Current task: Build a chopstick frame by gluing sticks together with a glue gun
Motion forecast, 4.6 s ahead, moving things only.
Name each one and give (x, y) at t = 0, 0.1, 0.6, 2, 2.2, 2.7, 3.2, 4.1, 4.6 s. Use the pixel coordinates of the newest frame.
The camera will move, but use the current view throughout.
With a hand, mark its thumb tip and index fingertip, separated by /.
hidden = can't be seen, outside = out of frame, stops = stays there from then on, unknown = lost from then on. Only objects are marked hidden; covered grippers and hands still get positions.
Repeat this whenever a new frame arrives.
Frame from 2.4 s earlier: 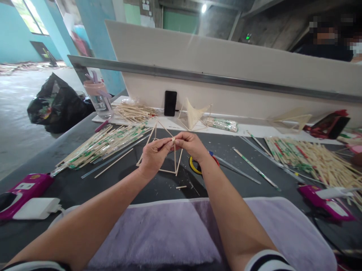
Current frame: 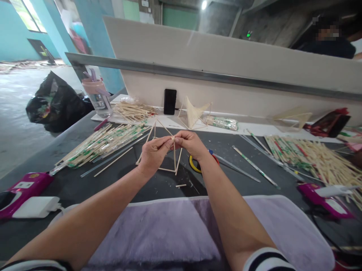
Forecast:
wooden chopstick frame: (162, 148) (163, 148) (163, 149) (162, 151) (162, 151) (161, 158) stops
left hand: (172, 142)/(173, 138) (172, 142)/(173, 137) (172, 142)/(173, 138) (153, 149)/(150, 152) (151, 152)/(147, 155) (155, 171)/(153, 171) (172, 148)/(173, 149) (179, 147)/(179, 152) (177, 150)/(176, 148)
right hand: (173, 140)/(174, 141) (173, 140)/(174, 141) (173, 140)/(174, 141) (176, 153)/(170, 133) (174, 155)/(167, 130) (176, 145)/(170, 126) (183, 140)/(177, 130) (179, 138)/(176, 136) (179, 139)/(176, 134)

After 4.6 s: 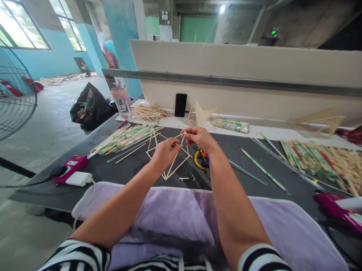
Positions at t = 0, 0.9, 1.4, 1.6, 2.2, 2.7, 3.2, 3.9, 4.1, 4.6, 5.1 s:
wooden chopstick frame: (169, 153) (167, 149) (160, 144) (160, 144) (164, 145) stops
left hand: (181, 146)/(180, 144) (164, 169)/(163, 173) (144, 154)/(146, 155) (145, 151)/(147, 152) (165, 164)/(168, 164) (170, 170)/(174, 165) (172, 170)/(172, 170) stops
right hand: (183, 136)/(181, 132) (182, 141)/(177, 135) (171, 144)/(166, 130) (171, 143)/(169, 126) (187, 134)/(186, 127) (197, 150)/(194, 148) (178, 167)/(174, 168) (177, 166)/(174, 168) (178, 166)/(174, 167) (201, 150)/(201, 154) (210, 158)/(214, 162)

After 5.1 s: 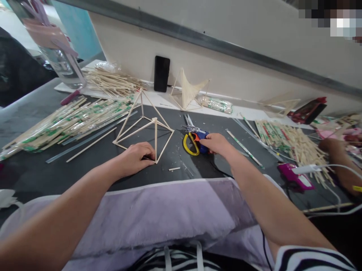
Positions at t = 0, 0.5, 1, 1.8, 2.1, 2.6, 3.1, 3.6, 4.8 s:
blue hot glue gun: (199, 139) (203, 144) (196, 161) (194, 161) stops
right hand: (199, 142)/(204, 146) (207, 153)/(203, 148) (190, 170)/(190, 166) (187, 168)/(190, 168) stops

